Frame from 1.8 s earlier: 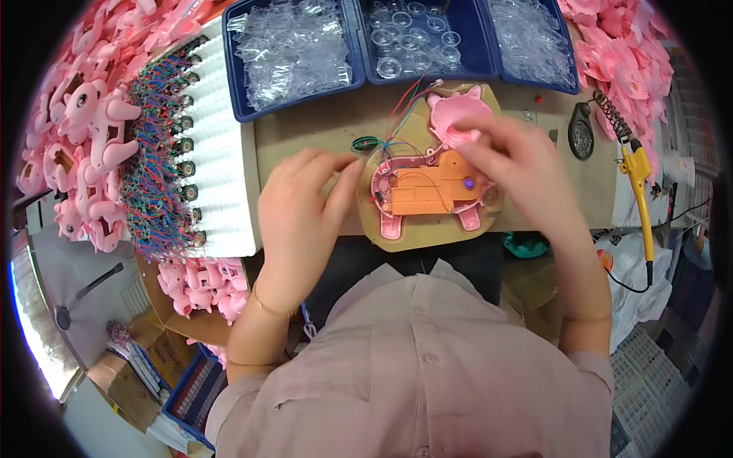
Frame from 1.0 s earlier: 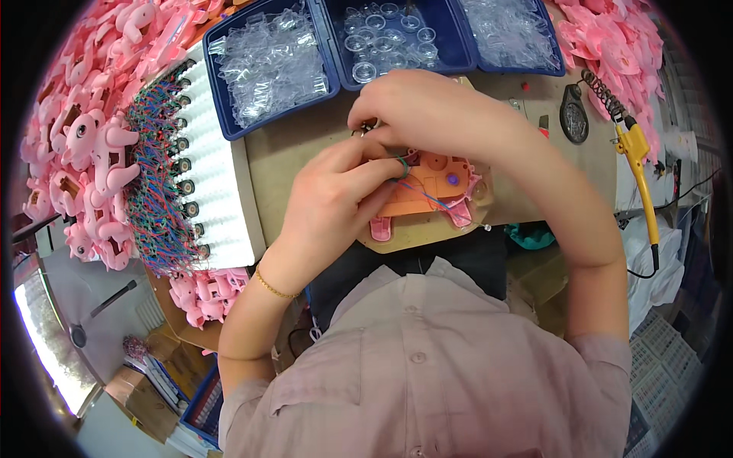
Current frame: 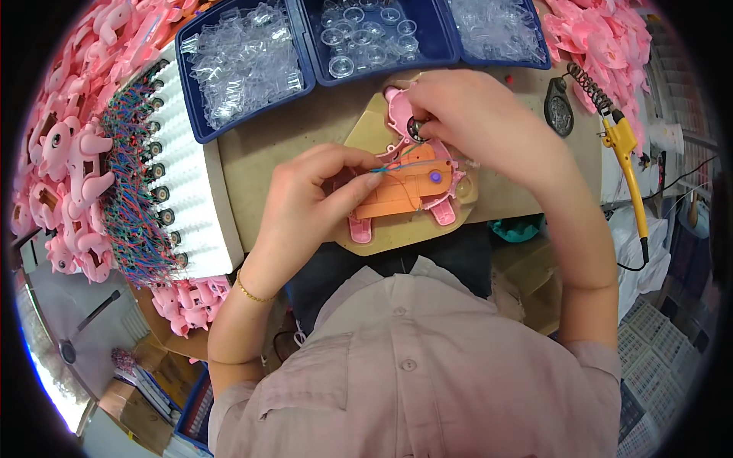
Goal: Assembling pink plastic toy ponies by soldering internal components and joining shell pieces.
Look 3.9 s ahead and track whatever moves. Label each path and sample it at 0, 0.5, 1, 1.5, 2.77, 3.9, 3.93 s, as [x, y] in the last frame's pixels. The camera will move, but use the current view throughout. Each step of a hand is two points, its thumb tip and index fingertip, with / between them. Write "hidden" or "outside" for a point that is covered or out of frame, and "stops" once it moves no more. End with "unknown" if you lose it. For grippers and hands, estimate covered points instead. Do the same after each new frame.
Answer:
small round speaker with colored wires and circuit board: [402, 155] [393, 148] [394, 151] [394, 161] [419, 168] [405, 171] [402, 171]
left hand: [372, 179]/[369, 165] [368, 170]/[363, 164] [367, 174]/[363, 162] [370, 179]/[370, 163] [408, 209]/[419, 185] [391, 228]/[399, 206] [388, 229]/[396, 208]
right hand: [432, 123]/[431, 112] [420, 122]/[420, 111] [411, 117]/[422, 115] [426, 179]/[410, 144] [471, 214]/[465, 203] [486, 210]/[486, 202] [485, 201]/[486, 193]

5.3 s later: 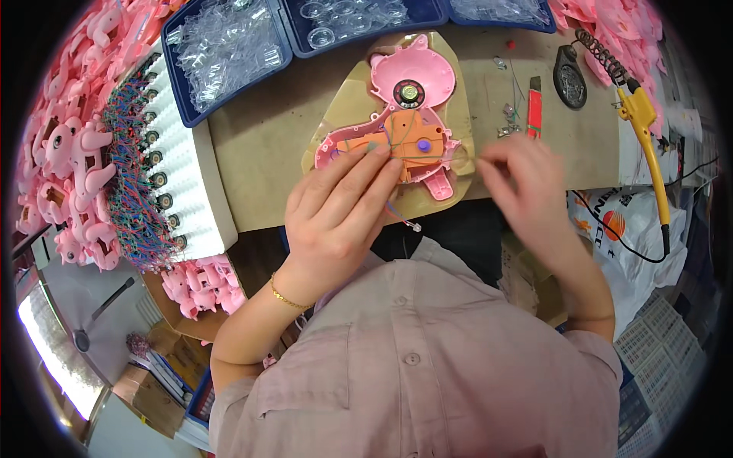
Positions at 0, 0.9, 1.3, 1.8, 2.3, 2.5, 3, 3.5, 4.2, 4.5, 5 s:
small round speaker with colored wires and circuit board: [392, 136] [388, 142] [390, 141] [391, 142] [390, 141] [396, 141] [393, 127] [381, 161] stops
clear plastic dome cap: hidden hidden hidden hidden hidden hidden hidden hidden [510, 62] [503, 99] [452, 157]
left hand: [379, 196]/[394, 162] [394, 203]/[407, 180] [397, 203]/[407, 176] [399, 203]/[408, 177] [398, 203]/[407, 180] [403, 200]/[416, 178] [401, 198]/[413, 175] [241, 438]/outside [176, 67]/[165, 53] [145, 25]/[131, 13] [77, 226]/[63, 184]
right hand: [483, 174]/[488, 164] [462, 149]/[457, 136] [459, 155]/[458, 144] [463, 156]/[464, 143] [458, 150]/[463, 133] [433, 123]/[412, 105] [441, 127]/[422, 104] [432, 7]/[426, 3] [502, 68]/[507, 41] [502, 117]/[495, 87] [463, 180]/[471, 139]

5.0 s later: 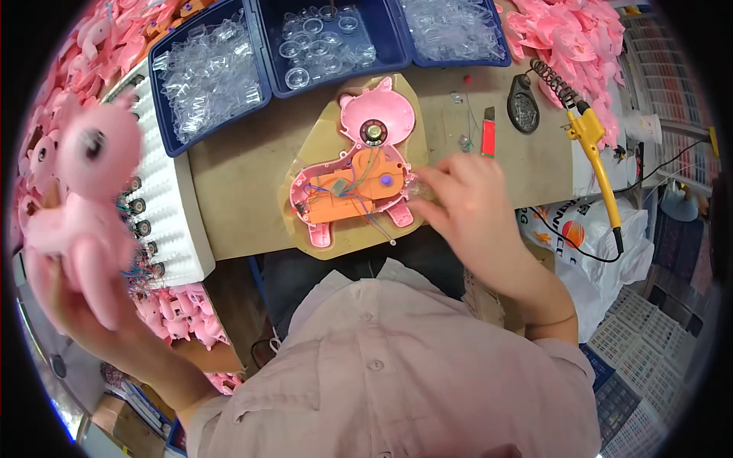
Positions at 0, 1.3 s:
pink pony shell half with legs and blue linkage: [87, 206] [225, 179]
left hand: [74, 234]/[57, 190] [245, 221]/[246, 183]
right hand: [423, 203]/[430, 167] [378, 227]/[372, 221]

